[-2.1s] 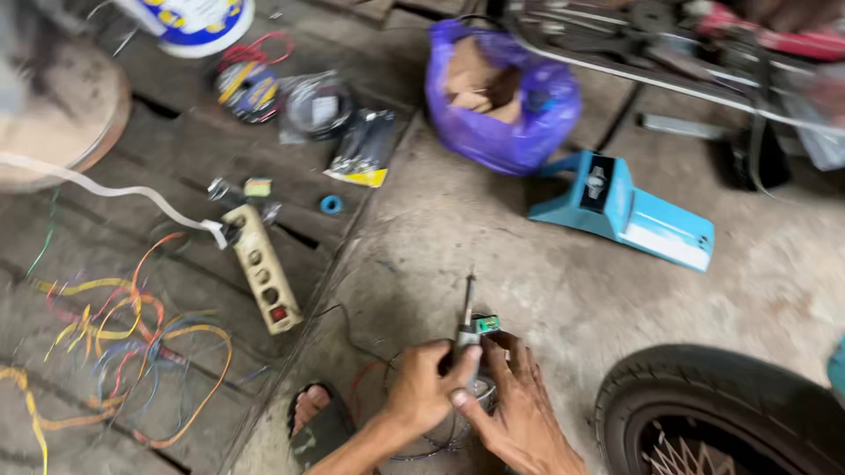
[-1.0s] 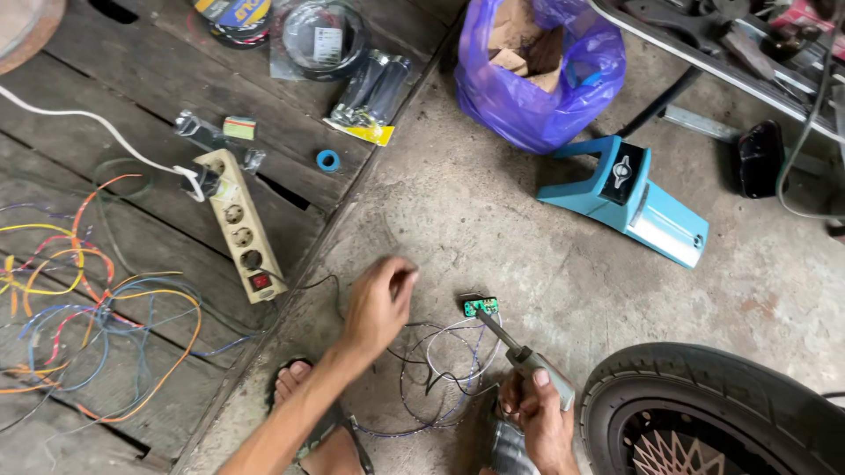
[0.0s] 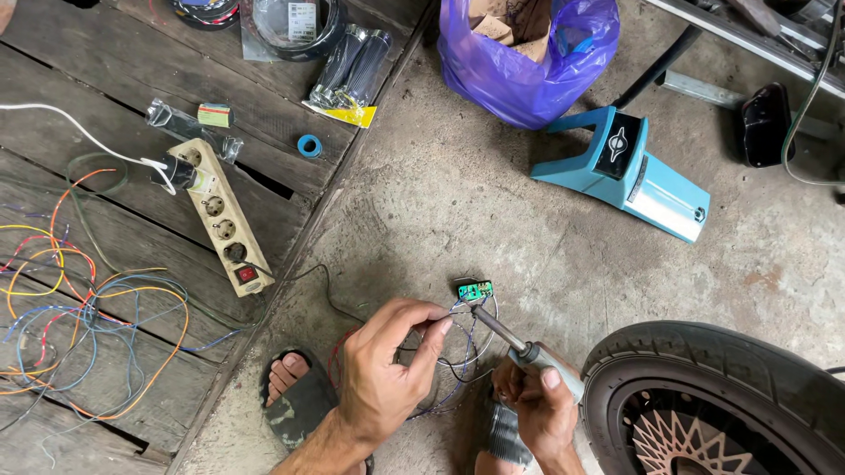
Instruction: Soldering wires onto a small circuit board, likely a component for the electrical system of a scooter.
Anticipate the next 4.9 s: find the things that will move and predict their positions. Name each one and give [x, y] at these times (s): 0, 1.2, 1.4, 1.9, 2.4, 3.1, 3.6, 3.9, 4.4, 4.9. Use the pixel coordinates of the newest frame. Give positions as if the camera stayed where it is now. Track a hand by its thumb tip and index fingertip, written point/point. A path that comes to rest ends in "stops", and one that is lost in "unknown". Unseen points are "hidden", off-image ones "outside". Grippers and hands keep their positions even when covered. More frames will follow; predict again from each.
grey soldering gun: [533, 356] [530, 366] [528, 357] [520, 358] [514, 361] [514, 359] [521, 378] stops
short blue wire piece: [457, 306] [458, 305] [458, 314] hidden hidden hidden [435, 305] [442, 321] stops
left hand: [443, 323]/[445, 317] [447, 323]/[450, 316] [445, 331]/[445, 323] [466, 388]/[499, 337] [457, 380]/[497, 338] [450, 373]/[486, 331] [422, 323]/[426, 315] [432, 335]/[437, 328] [438, 345]/[443, 328] [434, 340]/[436, 325]
right hand: [548, 370]/[520, 383] [537, 382]/[516, 395] [535, 377]/[516, 390] [520, 384]/[503, 373] [528, 394]/[501, 378] [523, 383]/[502, 376] [539, 404]/[509, 389] [534, 410]/[503, 390] [534, 412]/[500, 391] [538, 412]/[506, 393]

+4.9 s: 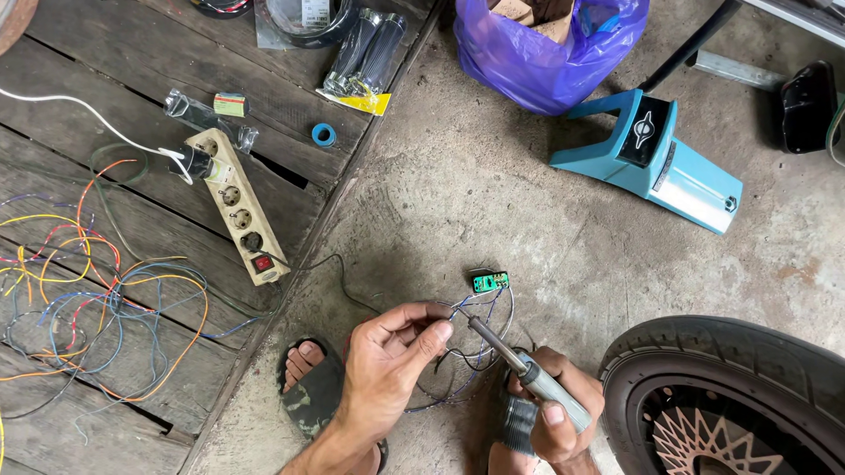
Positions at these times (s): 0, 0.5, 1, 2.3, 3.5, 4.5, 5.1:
right hand: [554, 407]/[522, 386] [558, 415]/[521, 386] stops

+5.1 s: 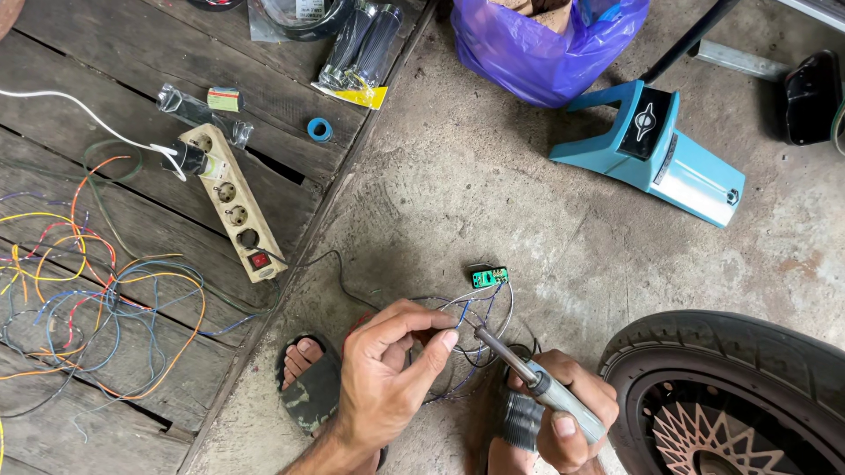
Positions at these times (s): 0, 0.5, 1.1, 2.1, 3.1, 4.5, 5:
grey soldering gun: [544, 387] [544, 387] [590, 315] [526, 254] outside hidden hidden
small green circuit board with wires: [488, 277] [488, 277] [488, 277] [488, 277] outside hidden hidden
red wire: [359, 319] [359, 319] hidden hidden outside hidden hidden
short blue wire piece: [463, 311] [464, 311] hidden [383, 200] hidden hidden hidden
left hand: [453, 335]/[456, 325] [453, 334]/[459, 325] [372, 256]/[351, 217] [420, 286]/[416, 280] outside unknown
right hand: [561, 417]/[525, 387] [562, 419]/[525, 386] [567, 332]/[567, 318] [514, 289]/[521, 252] outside unknown

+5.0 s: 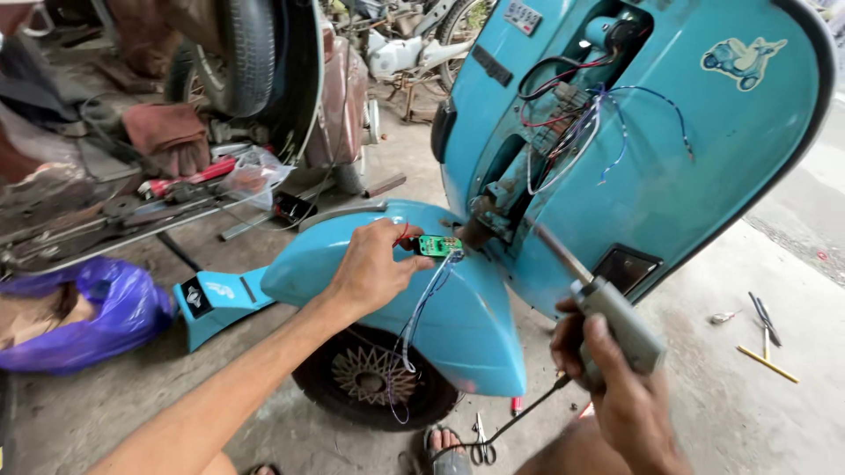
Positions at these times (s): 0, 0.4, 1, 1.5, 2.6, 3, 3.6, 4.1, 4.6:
grey soldering gun: [598, 301] [589, 328] [570, 298] [526, 294] [552, 303] [559, 294] [539, 301] [534, 311] [527, 316]
small green circuit board with wires: [438, 245] [447, 230] [453, 239] [451, 239] [478, 303] [483, 302] [468, 313] stops
red wire: [403, 235] [417, 211] [413, 237] [404, 248] [422, 265] [434, 254] [401, 275] [402, 286] [404, 291]
left hand: [437, 262]/[421, 232] [437, 241]/[431, 224] [440, 250]/[448, 225] [435, 256]/[443, 225] [424, 239]/[426, 271] [422, 240]/[439, 242] [433, 282]/[436, 289] [432, 297]/[430, 298] [431, 300]/[426, 300]
right hand: [594, 323]/[562, 307] [584, 340]/[560, 318] [561, 314]/[543, 307] [511, 306]/[508, 297] [501, 323]/[503, 287] [505, 320]/[503, 282] [487, 328]/[484, 290] [483, 333]/[480, 299] [487, 337]/[490, 293]

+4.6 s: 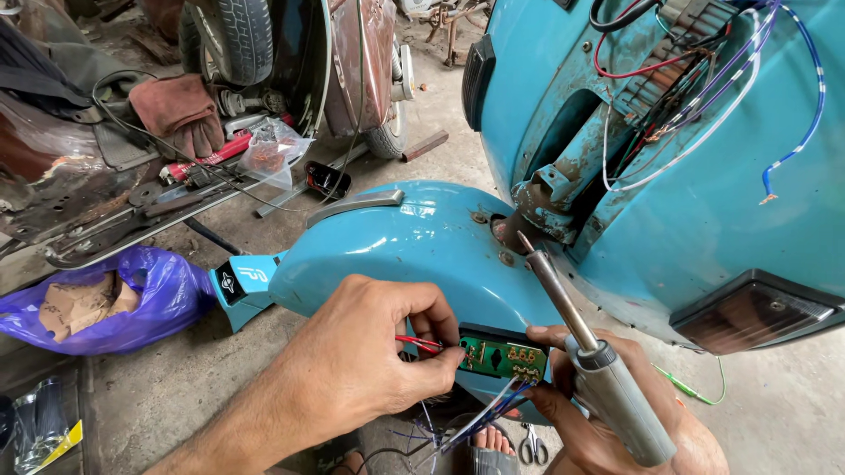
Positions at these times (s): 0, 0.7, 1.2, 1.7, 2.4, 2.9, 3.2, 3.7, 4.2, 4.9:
grey soldering gun: [599, 367] [610, 360] [608, 360] [608, 358] [606, 361] [601, 358] [606, 351] stops
small green circuit board with wires: [503, 358] [508, 356] [506, 354] [510, 351] [507, 351] [507, 349] stops
red wire: [417, 342] [417, 345] [416, 339] [420, 344] [419, 341] [420, 340] [412, 325] [399, 340] [451, 330] [439, 336]
left hand: [455, 357]/[449, 355] [459, 357]/[459, 357] [464, 352]/[452, 354] [464, 348]/[453, 350] [463, 349]/[452, 352] [466, 349]/[451, 351] [459, 337]/[462, 345] [457, 323]/[451, 356] [470, 351]/[457, 343] [454, 354]/[454, 360]
right hand: [539, 390]/[544, 327] [542, 381]/[544, 332] [545, 378]/[550, 326] [543, 386]/[550, 328] [539, 387]/[550, 324] [540, 386]/[549, 322] [540, 379]/[554, 319] stops

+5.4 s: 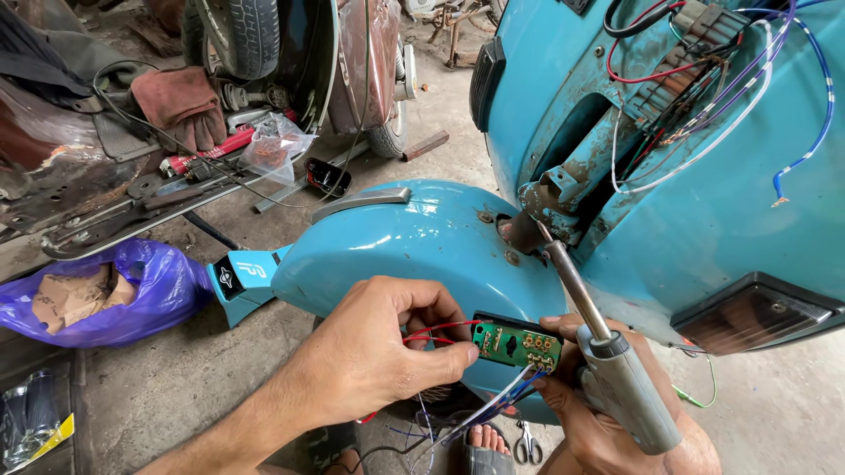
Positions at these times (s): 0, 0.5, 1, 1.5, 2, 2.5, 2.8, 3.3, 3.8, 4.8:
grey soldering gun: [611, 358] [609, 358] [606, 338] [564, 323] [573, 321] stops
red wire: [429, 332] [435, 335] [440, 339] [448, 351] [448, 354] [453, 350] [488, 371] [465, 345] [443, 350] [448, 347]
left hand: [470, 354]/[459, 355] [478, 347]/[491, 329] [483, 346]/[506, 288] [490, 358]/[509, 320] [486, 362]/[514, 314] [487, 361]/[512, 312] [492, 375]/[508, 308] [477, 358]/[495, 305] [479, 355]/[490, 313] [479, 354]/[501, 313]
right hand: [543, 378]/[556, 321] [545, 383]/[559, 321] [532, 392]/[529, 318] [508, 369]/[533, 321] [506, 365]/[538, 318] [503, 364]/[541, 311] [503, 357]/[544, 313] [504, 358]/[548, 311] [502, 365]/[544, 313] [500, 364]/[541, 315]

